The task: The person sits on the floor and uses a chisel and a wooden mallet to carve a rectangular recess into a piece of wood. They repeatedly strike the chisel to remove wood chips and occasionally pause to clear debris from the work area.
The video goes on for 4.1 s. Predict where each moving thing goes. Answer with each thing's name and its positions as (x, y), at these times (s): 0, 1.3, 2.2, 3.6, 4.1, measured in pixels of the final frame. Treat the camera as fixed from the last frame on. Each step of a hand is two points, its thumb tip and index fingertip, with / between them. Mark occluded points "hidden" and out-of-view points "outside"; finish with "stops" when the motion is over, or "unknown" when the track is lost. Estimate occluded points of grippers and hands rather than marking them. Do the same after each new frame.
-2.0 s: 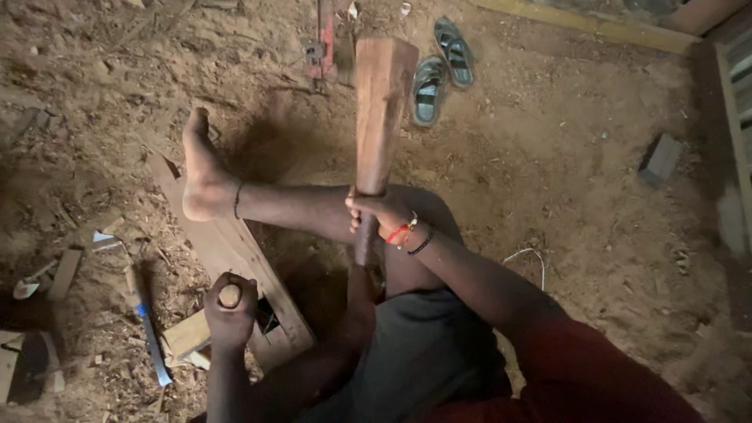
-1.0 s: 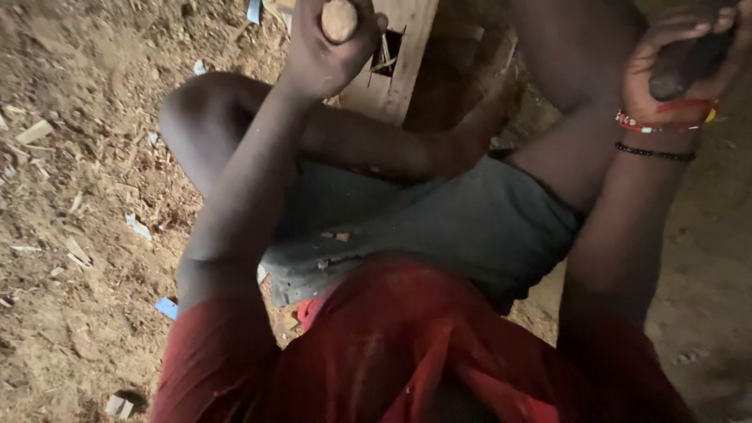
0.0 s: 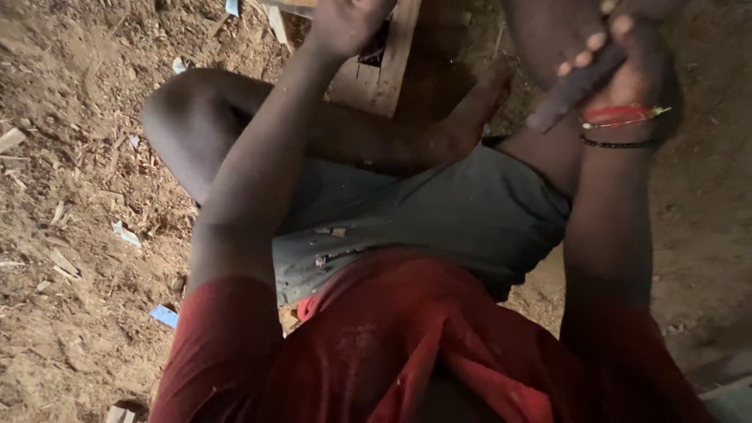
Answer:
wooden club mallet: (613, 56) outside outside outside (674, 27)
chisel with round wooden handle: hidden (368, 15) (350, 14) outside outside
right hand: (629, 31)/(613, 31) outside outside outside outside/(680, 27)

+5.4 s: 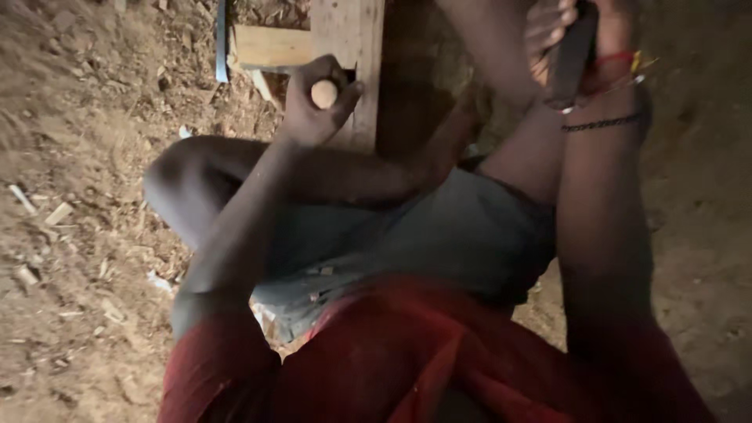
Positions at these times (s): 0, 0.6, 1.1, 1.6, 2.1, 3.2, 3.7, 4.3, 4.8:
wooden club mallet: (577, 41) (575, 22) outside outside outside outside outside outside outside
chisel with round wooden handle: (325, 94) (273, 70) (285, 68) (283, 69) (302, 58) (314, 51) (299, 39) (248, 38) (208, 37)
left hand: (359, 86)/(341, 91) (321, 57)/(302, 73) (318, 51)/(303, 69) (316, 59)/(307, 67) (333, 50)/(317, 60) (346, 45)/(333, 52) (328, 41)/(320, 39) outside (246, 35)/outside
right hand: outside/(586, 16) outside outside outside outside outside (453, 47)/(458, 12) outside/(475, 17) outside

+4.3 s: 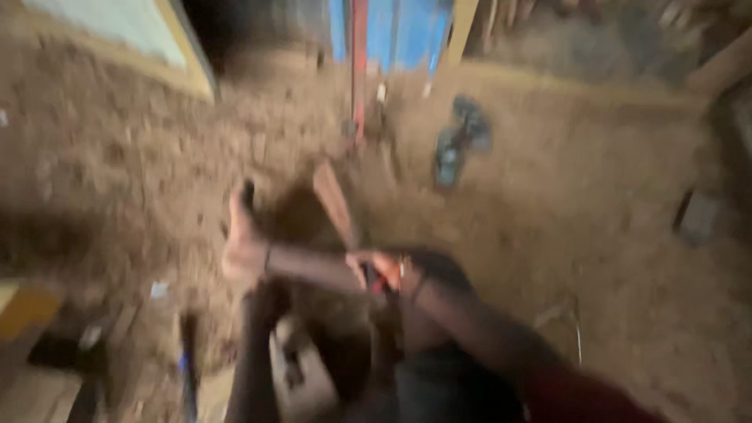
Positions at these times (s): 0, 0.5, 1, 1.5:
wooden club mallet: (344, 220) (351, 209) (364, 203) (445, 192)
chisel with round wooden handle: (216, 347) (187, 362) (184, 368) (179, 377)
left hand: (282, 278)/(275, 279) (215, 347)/(185, 338) unknown
right hand: (350, 252)/(350, 264) (349, 233)/(350, 235) (387, 214)/(370, 208) (460, 211)/(452, 213)

